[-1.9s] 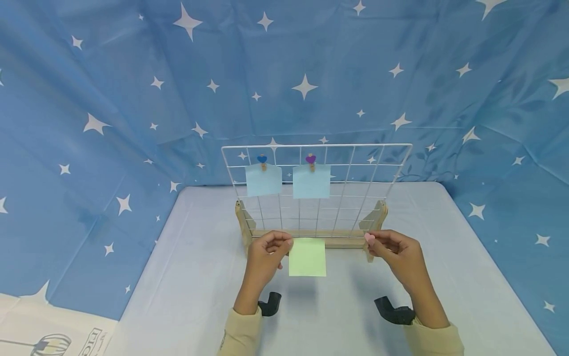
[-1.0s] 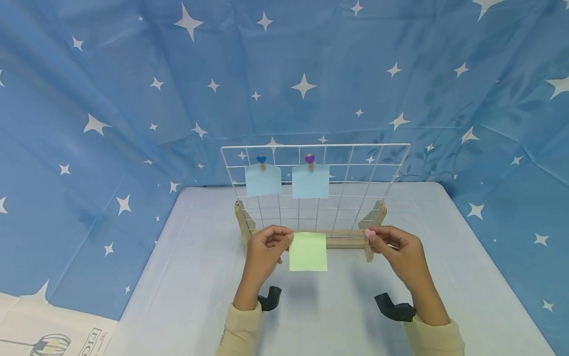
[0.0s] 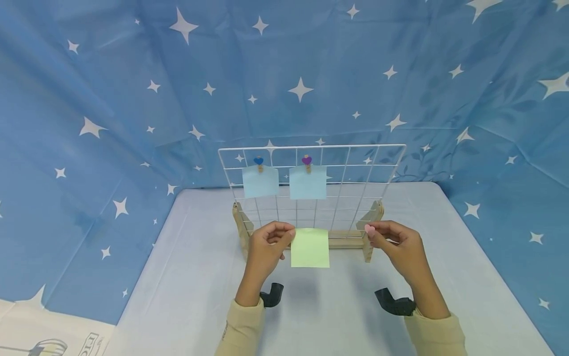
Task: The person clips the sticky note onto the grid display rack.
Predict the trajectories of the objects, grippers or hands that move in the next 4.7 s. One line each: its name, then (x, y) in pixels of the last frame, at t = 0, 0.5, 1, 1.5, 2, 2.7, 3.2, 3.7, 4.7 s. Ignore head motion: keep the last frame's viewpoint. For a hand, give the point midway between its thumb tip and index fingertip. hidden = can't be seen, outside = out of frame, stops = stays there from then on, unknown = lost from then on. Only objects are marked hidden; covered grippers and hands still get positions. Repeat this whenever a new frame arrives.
light green sticky note: (310, 248) (313, 247) (315, 244) (319, 240) (323, 238) (326, 236) (329, 232) (331, 230) (334, 226)
wooden clip with pink heart: (369, 233) (370, 232) (371, 230) (371, 228) (370, 224) (374, 218) (375, 214) (374, 210) (376, 203)
left hand: (299, 232) (302, 230) (305, 227) (309, 224) (313, 221) (317, 218) (319, 215) (322, 212) (325, 209)
right hand: (372, 229) (373, 228) (375, 227) (375, 224) (374, 219) (378, 212) (378, 209) (379, 204) (380, 197)

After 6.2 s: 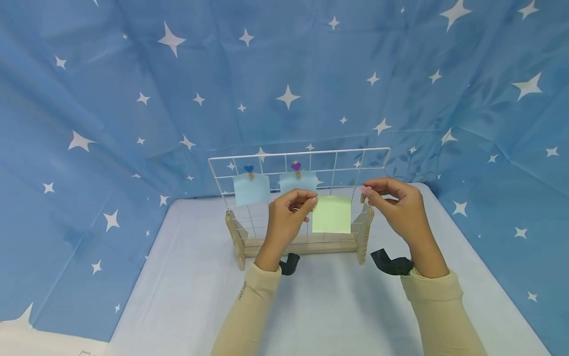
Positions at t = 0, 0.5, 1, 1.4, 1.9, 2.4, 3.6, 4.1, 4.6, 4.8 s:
light green sticky note: (332, 215) (334, 214) (335, 211) (337, 208) (340, 202) (342, 197) (347, 190) (347, 187) stops
wooden clip with pink heart: (365, 194) (363, 191) (362, 188) (362, 186) (361, 181) (360, 179) (362, 170) (359, 168) (354, 166) (351, 166)
left hand: (322, 199) (325, 197) (326, 195) (328, 193) (329, 187) (332, 183) (337, 176) (337, 173) stops
right hand: (369, 188) (367, 186) (367, 183) (366, 181) (365, 176) (366, 173) (369, 166) (367, 164) (363, 162) (360, 162)

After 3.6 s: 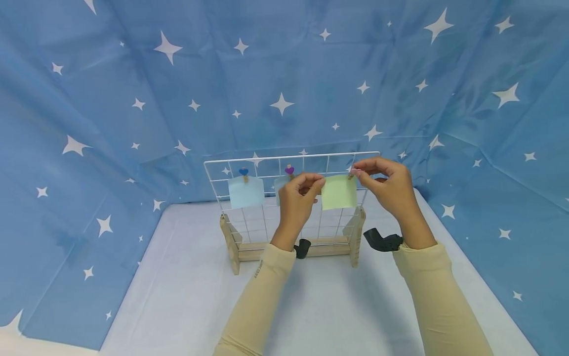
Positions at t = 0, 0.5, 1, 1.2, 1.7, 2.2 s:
wooden clip with pink heart: (353, 173) (350, 172) (345, 170) (342, 169) stops
right hand: (359, 169) (358, 168) (354, 165) (351, 165) (345, 166) (344, 166)

